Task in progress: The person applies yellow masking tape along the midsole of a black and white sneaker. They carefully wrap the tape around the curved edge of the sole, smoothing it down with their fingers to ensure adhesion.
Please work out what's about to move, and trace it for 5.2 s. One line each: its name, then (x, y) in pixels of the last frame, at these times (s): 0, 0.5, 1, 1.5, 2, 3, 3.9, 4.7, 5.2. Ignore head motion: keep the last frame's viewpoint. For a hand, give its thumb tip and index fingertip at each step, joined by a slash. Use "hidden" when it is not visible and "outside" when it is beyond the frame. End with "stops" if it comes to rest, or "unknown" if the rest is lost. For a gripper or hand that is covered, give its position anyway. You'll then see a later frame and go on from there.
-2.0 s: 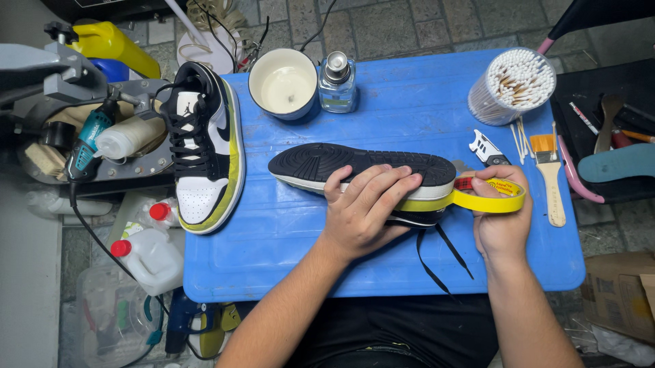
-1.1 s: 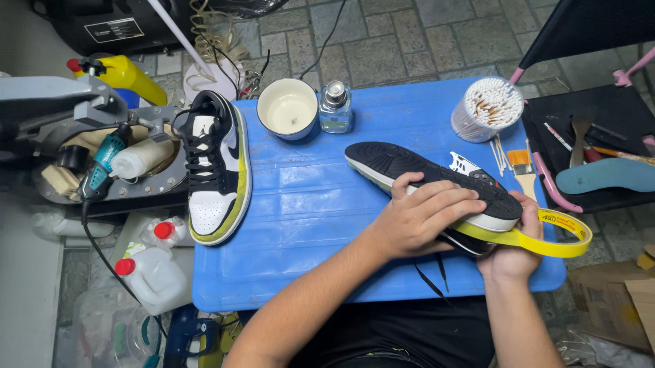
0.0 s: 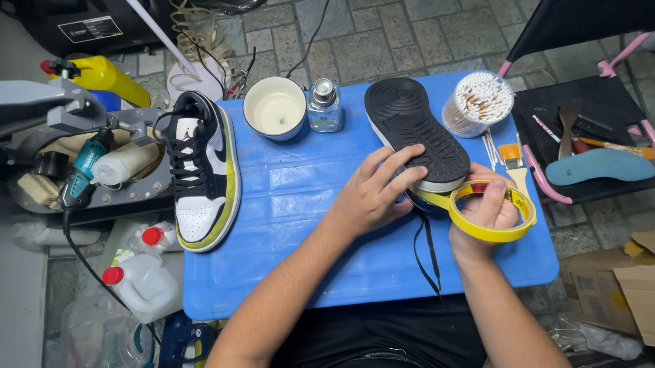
black and white sneaker: (420, 143) (389, 128) (391, 121) (390, 120) (390, 119) (390, 122) (391, 128) (384, 133) (387, 138)
yellow masking tape roll: (491, 211) (445, 194) (445, 197) (454, 184) (459, 180) (463, 169) (458, 157) (409, 179) (423, 184)
left hand: (409, 203)/(426, 166) (399, 200)/(391, 152) (402, 195)/(393, 141) (403, 190)/(391, 137) (402, 189)/(391, 138) (402, 192)/(383, 139) (399, 197)/(368, 143) (397, 214)/(360, 156) (375, 199)/(376, 157)
right hand: (503, 183)/(478, 178) (457, 166)/(444, 162) (460, 172)/(450, 162) (471, 160)/(456, 155) (475, 155)/(461, 152) (478, 145)/(462, 143) (470, 132)/(457, 131) (399, 151)/(400, 156) (412, 152)/(407, 158)

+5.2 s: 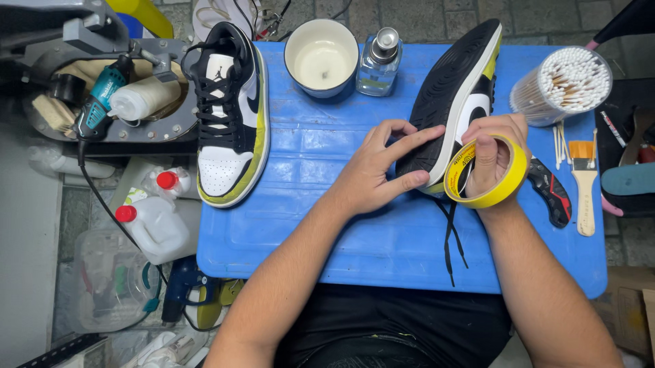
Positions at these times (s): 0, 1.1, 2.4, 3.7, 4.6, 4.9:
black and white sneaker: (453, 110) (450, 108) (440, 130) (423, 138) (417, 136) (418, 135)
yellow masking tape roll: (485, 171) (475, 168) (445, 179) (447, 162) stops
left hand: (427, 181)/(437, 131) (425, 196)/(435, 135) (413, 209)/(398, 147) (373, 199)/(386, 138) (360, 191)/(372, 130) (380, 197)/(371, 127)
right hand: (482, 131)/(469, 138) (484, 129)/(481, 131) (441, 146)/(449, 146) (460, 135)/(465, 130) (458, 152)/(464, 151) (456, 155)/(464, 157)

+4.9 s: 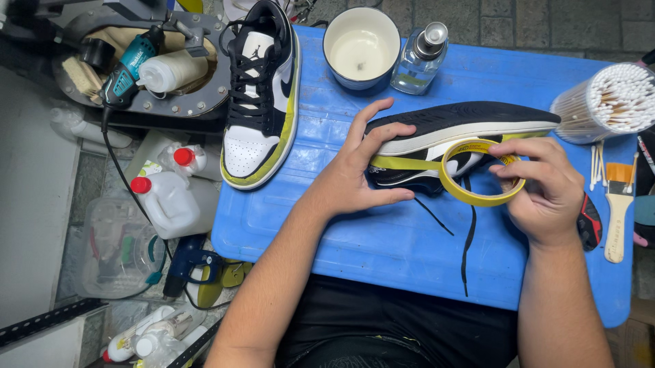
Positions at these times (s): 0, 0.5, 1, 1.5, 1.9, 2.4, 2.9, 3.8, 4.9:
yellow masking tape roll: (483, 173) (483, 173) (483, 168) (484, 167) (489, 180) (487, 175) (485, 183) (492, 203) (486, 176)
left hand: (408, 202)/(412, 130) (407, 193)/(407, 127) (407, 190)/(411, 129) (400, 165)/(411, 127) (408, 169)/(414, 130) (409, 169)/(414, 131) (404, 171)/(413, 137) (405, 178)/(413, 138) (412, 177)/(409, 140)
right hand: (492, 169)/(503, 172) (511, 169)/(506, 158) (509, 167)/(510, 150) (506, 166)/(515, 147) (508, 184)/(514, 171) (507, 176)/(508, 165) (505, 216)/(504, 173) (491, 252)/(517, 211) (478, 200)/(503, 163)

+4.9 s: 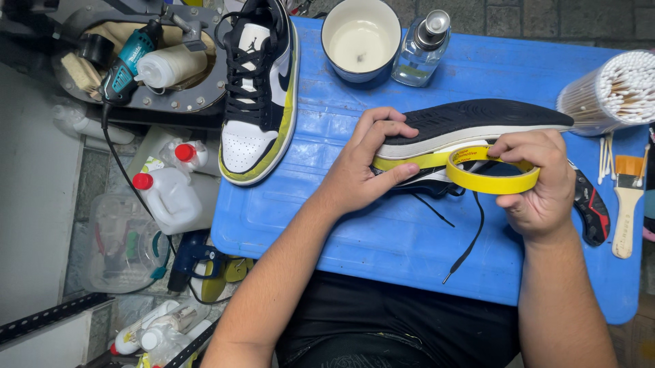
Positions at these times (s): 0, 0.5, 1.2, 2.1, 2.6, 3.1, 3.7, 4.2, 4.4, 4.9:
black and white sneaker: (469, 139) (467, 139) (466, 142) (450, 141) (450, 139) stops
left hand: (416, 171)/(413, 133) (411, 164)/(413, 132) (400, 174)/(411, 131) (402, 174)/(394, 127) (408, 168)/(389, 119) (408, 165)/(391, 125) (408, 161)/(390, 125) (397, 157)/(391, 125) (392, 156)/(391, 124) (404, 152)/(387, 115)
right hand: (484, 194)/(510, 156) (483, 157)/(516, 162) (475, 158)/(511, 150) (488, 161)/(517, 163) (498, 153)/(510, 142) (494, 168)/(513, 148) (486, 173)/(509, 156) (486, 173)/(508, 156) stops

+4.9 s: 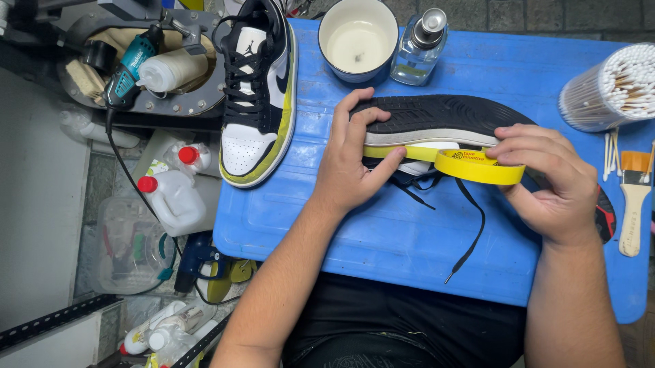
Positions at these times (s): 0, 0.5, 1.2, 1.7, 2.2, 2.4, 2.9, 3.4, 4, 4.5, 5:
yellow masking tape roll: (480, 167) (505, 155) (509, 161) (502, 164) (495, 163) (493, 161) (493, 159) (490, 171) (503, 173) (528, 176) (533, 175)
left hand: (402, 151)/(383, 114) (399, 149)/(387, 116) (405, 155)/(398, 114) (403, 152)/(395, 118) (403, 148)/(393, 119) (404, 147)/(391, 117) (412, 143)/(392, 113) (417, 148)/(390, 116) (416, 148)/(390, 116) (417, 147)/(391, 114) (418, 149)/(397, 117)
right hand: (489, 171)/(504, 157) (514, 159)/(529, 146) (519, 168)/(532, 153) (509, 177)/(529, 160) (500, 178)/(518, 156) (499, 175)/(514, 153) (500, 171)/(516, 148) (499, 200)/(505, 168) (513, 204)/(517, 178) (530, 193)/(552, 175) (558, 199)/(554, 180)

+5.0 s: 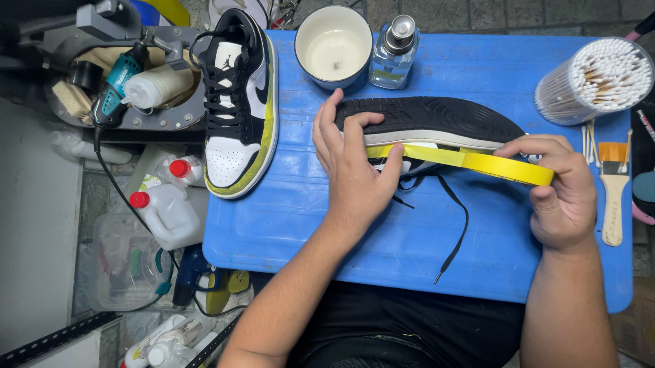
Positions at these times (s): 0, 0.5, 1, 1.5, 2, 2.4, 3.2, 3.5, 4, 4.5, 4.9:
yellow masking tape roll: (508, 169) (503, 165) (507, 163) (505, 162) (504, 162) (505, 162) (503, 162) (505, 163) (495, 172) (496, 170) (502, 169)
left hand: (398, 149)/(374, 119) (399, 147)/(374, 120) (403, 146)/(375, 120) (408, 146)/(375, 118) (416, 142)/(377, 116) (423, 143)/(408, 119) (408, 136)/(405, 114) (428, 137)/(425, 110) (431, 138)/(427, 116) stops
right hand: (532, 192)/(530, 173) (527, 184)/(525, 162) (526, 188)/(527, 158) (521, 190)/(521, 158) (523, 192)/(518, 157) (522, 191)/(519, 156) (523, 192)/(518, 158) (525, 194)/(520, 159) (505, 199)/(513, 181) (511, 188)/(512, 176) (514, 186)/(520, 178)

